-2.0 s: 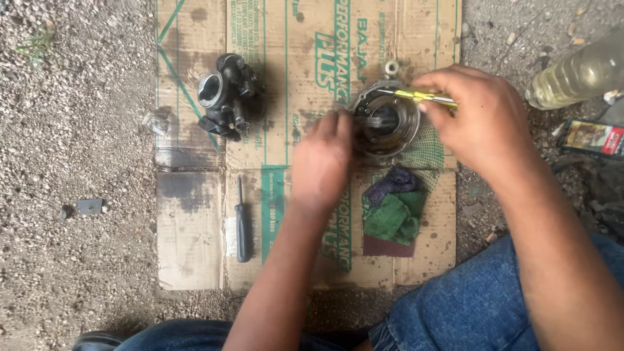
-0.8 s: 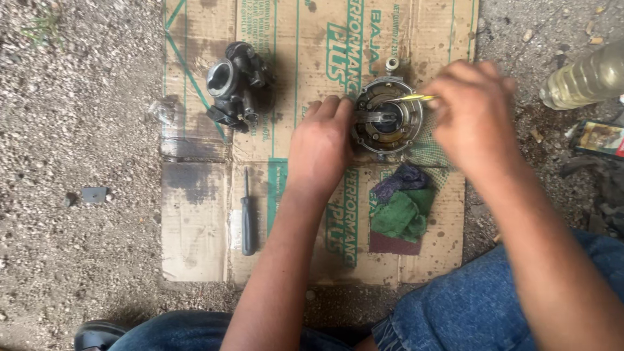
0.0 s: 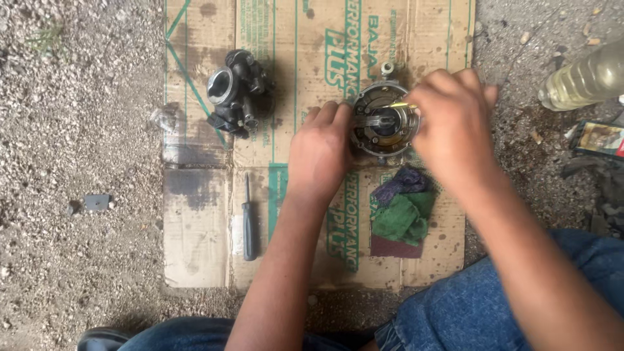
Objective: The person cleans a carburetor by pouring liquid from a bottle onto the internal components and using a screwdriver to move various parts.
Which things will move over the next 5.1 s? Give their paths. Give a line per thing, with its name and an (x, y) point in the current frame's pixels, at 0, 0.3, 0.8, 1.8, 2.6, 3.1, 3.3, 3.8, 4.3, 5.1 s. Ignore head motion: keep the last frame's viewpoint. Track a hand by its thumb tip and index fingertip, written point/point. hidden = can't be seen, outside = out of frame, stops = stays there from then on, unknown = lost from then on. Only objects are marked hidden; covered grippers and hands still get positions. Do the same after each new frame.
round metal carburetor housing: (386, 119) (385, 119) (386, 122) (388, 121) (388, 126) (387, 133) (386, 135) (387, 131) stops
yellow-handled screwdriver: (406, 104) (403, 106) (405, 110) (410, 108) (414, 108) (394, 130) (393, 134) (410, 116) (402, 125) (395, 125)
right hand: (426, 120)/(420, 106) (431, 121)/(419, 107) (429, 121)/(421, 111) (428, 113)/(415, 110) (430, 106)/(421, 109) (410, 143)/(402, 135) (406, 146)/(398, 130) (396, 118)/(417, 112) (406, 127)/(425, 132) (403, 127)/(419, 129)

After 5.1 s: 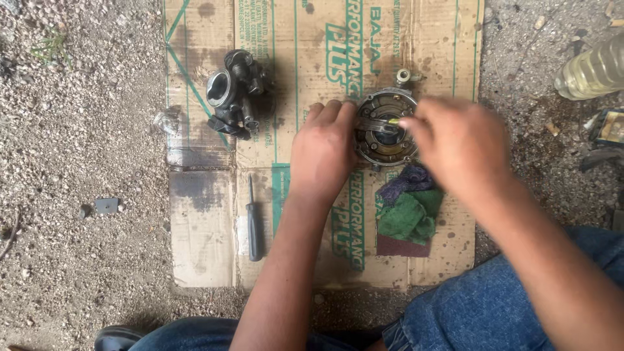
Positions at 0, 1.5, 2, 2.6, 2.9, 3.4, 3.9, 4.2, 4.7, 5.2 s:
round metal carburetor housing: (388, 127) (385, 129) (385, 129) (387, 129) (387, 130) (389, 129) (389, 127) (390, 127) (394, 129) (393, 111)
yellow-handled screwdriver: (397, 122) (555, 78) (409, 119) (417, 116) (413, 121) (407, 127) (396, 136) (395, 135) hidden hidden
green and purple rag: (409, 204) (411, 202) (354, 212) (355, 210) (354, 209) (358, 210) (357, 207) (359, 206) (368, 210) (381, 205)
left hand: (343, 131)/(352, 114) (412, 212)/(391, 211) (354, 121)/(348, 96) (352, 122)/(349, 100) (354, 122)/(349, 100) (354, 121)/(349, 100) (355, 121)/(347, 102) (356, 122)/(347, 105) (359, 130)/(343, 122) (365, 132)/(333, 113)
right hand: (405, 124)/(422, 125) (525, 90)/(527, 89) (421, 126)/(411, 115) (424, 127)/(418, 113) (418, 131)/(419, 120) (414, 132)/(425, 132) (403, 145)/(413, 152) (397, 140)/(409, 144) (383, 161)/(394, 147) (394, 145)/(403, 138)

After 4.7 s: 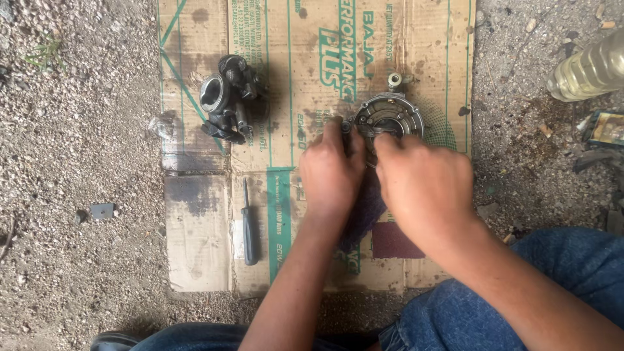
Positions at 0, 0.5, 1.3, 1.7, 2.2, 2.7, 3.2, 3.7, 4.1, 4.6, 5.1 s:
round metal carburetor housing: (389, 128) (388, 111) (388, 107) (389, 109) (396, 107) (385, 103) (382, 114) (381, 132) (383, 122) (386, 122) (382, 117)
yellow-handled screwdriver: hidden hidden (397, 122) (380, 123) (386, 120) (449, 94) (439, 132) (397, 144) (367, 153) (388, 131) (410, 106)
green and purple rag: (363, 210) (376, 204) (369, 212) (369, 212) (369, 211) (364, 211) (355, 208) (351, 211) (347, 211) (353, 212) (353, 207)
left hand: (354, 129)/(339, 121) (360, 132)/(328, 112) (360, 133)/(348, 112) (359, 132)/(349, 108) (356, 139)/(353, 108) (353, 130)/(343, 114) (339, 123)/(336, 117) (339, 125)/(337, 114) (345, 124)/(336, 118) (347, 128)/(340, 122) (349, 128)/(342, 115)
right hand: (378, 161)/(389, 146) (389, 145)/(397, 137) (400, 129)/(409, 130) (387, 132)/(393, 130) (387, 122)/(395, 130) (450, 99)/(450, 103) (443, 143)/(436, 135) (379, 172)/(368, 151) (367, 163)/(362, 145) (369, 164)/(364, 148) (413, 112)/(409, 102)

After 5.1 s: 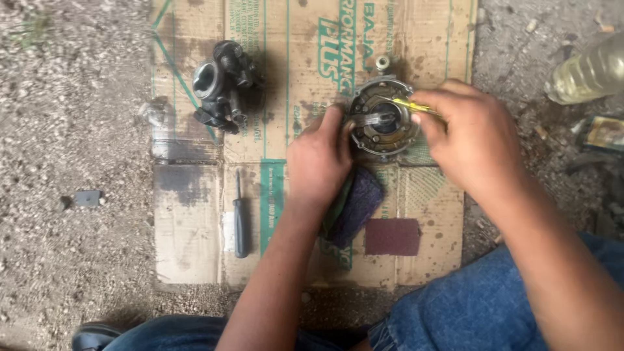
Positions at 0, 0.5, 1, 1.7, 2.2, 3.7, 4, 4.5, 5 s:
round metal carburetor housing: (384, 116) (377, 124) (364, 134) (369, 130) (368, 129) (368, 133) (369, 134) (373, 132) (367, 124)
yellow-handled screwdriver: (413, 105) (408, 97) (398, 111) (400, 114) (383, 111) (405, 125) (412, 121) (406, 141) (400, 160)
green and purple rag: (353, 205) (348, 209) (333, 216) (340, 211) (342, 210) (339, 213) (340, 215) stops
left hand: (352, 126)/(345, 112) (338, 117)/(341, 101) (331, 116)/(319, 113) (338, 114)/(326, 86) (339, 115)/(327, 86) (339, 120)/(329, 89) (340, 119)/(329, 89) (341, 121)/(329, 89) (332, 121)/(307, 82)
right hand: (416, 112)/(412, 101) (424, 98)/(416, 93) (417, 119)/(402, 105) (426, 120)/(403, 106) (404, 127)/(399, 114) (404, 134)/(410, 133) (414, 134)/(418, 135) (415, 134)/(431, 148) (414, 162)/(407, 161)

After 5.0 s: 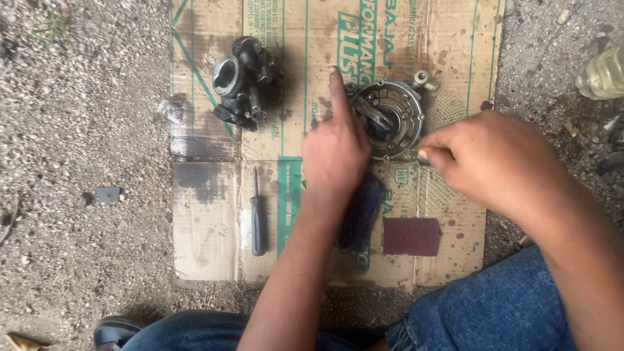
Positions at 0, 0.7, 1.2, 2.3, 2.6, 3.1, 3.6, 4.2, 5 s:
round metal carburetor housing: (387, 119) (391, 118) (393, 116) (401, 124) (402, 125) (407, 123) (406, 119) (369, 102) (396, 122)
yellow-handled screwdriver: (421, 156) hidden hidden hidden hidden hidden hidden (510, 76) (449, 161)
left hand: (351, 115)/(326, 75) (361, 118)/(348, 75) (363, 119)/(342, 82) (377, 122)/(366, 111) (378, 122)/(369, 105) (380, 123)/(372, 98) (380, 121)/(373, 100) (337, 104)/(329, 88) (352, 102)/(360, 104)
right hand: (437, 158)/(428, 158) (443, 144)/(436, 141) (437, 162)/(425, 158) (457, 166)/(449, 165) (456, 153)/(456, 153) (453, 188)/(452, 192) (445, 186)/(429, 182) (485, 101)/(475, 93) (458, 88)/(433, 86)

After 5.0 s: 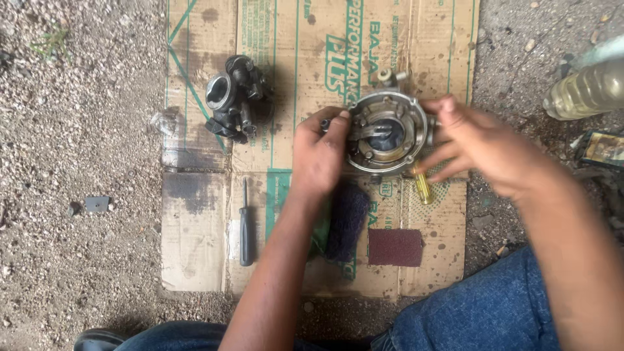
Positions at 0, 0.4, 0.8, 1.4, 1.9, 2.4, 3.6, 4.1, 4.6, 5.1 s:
round metal carburetor housing: (386, 133) (464, 129) outside (615, 149) outside (601, 148) (492, 158) (591, 162) outside (573, 138)
left hand: (345, 114)/(352, 115) (338, 104)/(345, 103) (343, 108)/(350, 110) (347, 110)/(351, 109) (354, 110)/(353, 104) (378, 115)/(371, 105) (428, 133)/(439, 112) (388, 108)/(391, 88) (369, 101)/(370, 84) (380, 100)/(377, 82)
right hand: (444, 102)/(421, 100) (498, 117)/(500, 99) outside (606, 167)/outside outside outside (501, 186)/(512, 116) (597, 172)/outside (607, 171)/outside (570, 145)/outside

